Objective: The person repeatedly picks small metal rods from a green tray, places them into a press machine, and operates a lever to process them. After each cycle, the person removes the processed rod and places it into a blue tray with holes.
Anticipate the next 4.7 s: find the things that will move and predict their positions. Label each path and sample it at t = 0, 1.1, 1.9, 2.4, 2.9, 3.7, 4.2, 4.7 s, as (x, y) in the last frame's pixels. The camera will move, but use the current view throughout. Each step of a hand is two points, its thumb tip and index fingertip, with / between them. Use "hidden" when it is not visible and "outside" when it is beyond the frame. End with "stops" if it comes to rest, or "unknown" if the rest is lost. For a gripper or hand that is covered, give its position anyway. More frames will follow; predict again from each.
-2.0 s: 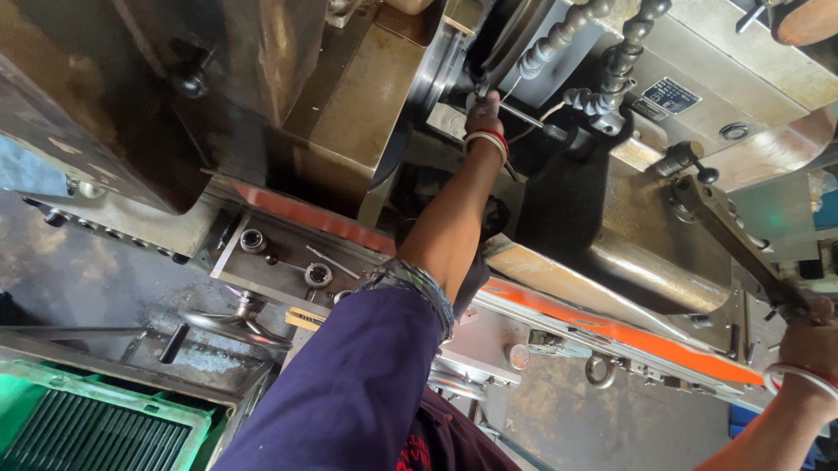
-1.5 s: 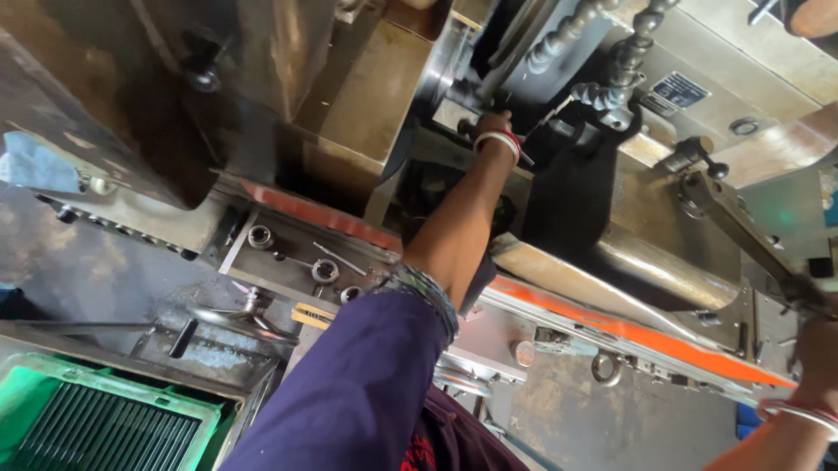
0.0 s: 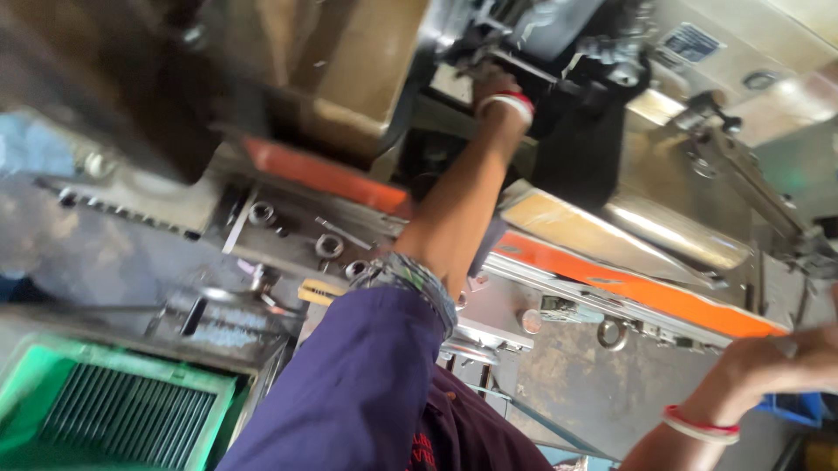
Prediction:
steel rod: hidden (117, 356) outside outside hidden hidden hidden hidden
small metal ring clamp: hidden (87, 328) outside outside outside outside outside outside
left hand: (492, 40)/(503, 45) (46, 292)/(72, 313) outside outside outside outside outside outside

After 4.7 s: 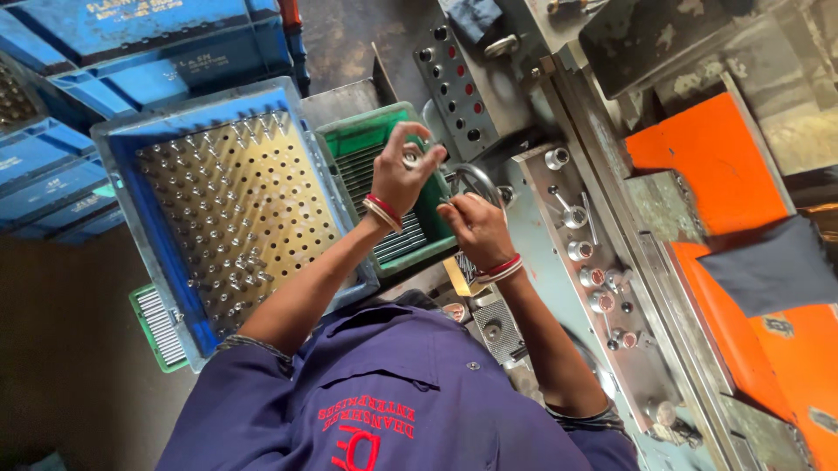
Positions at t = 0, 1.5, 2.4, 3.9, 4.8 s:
steel rod: (414, 158) (413, 205) (401, 241) outside (807, 258)
small metal ring clamp: (412, 156) (419, 150) (408, 206) hidden hidden
left hand: (436, 146)/(424, 140) (421, 136)/(422, 151) (414, 196)/(415, 197) outside outside
right hand: (442, 209)/(449, 212) (537, 256)/(535, 271) (535, 351)/(526, 355) unknown

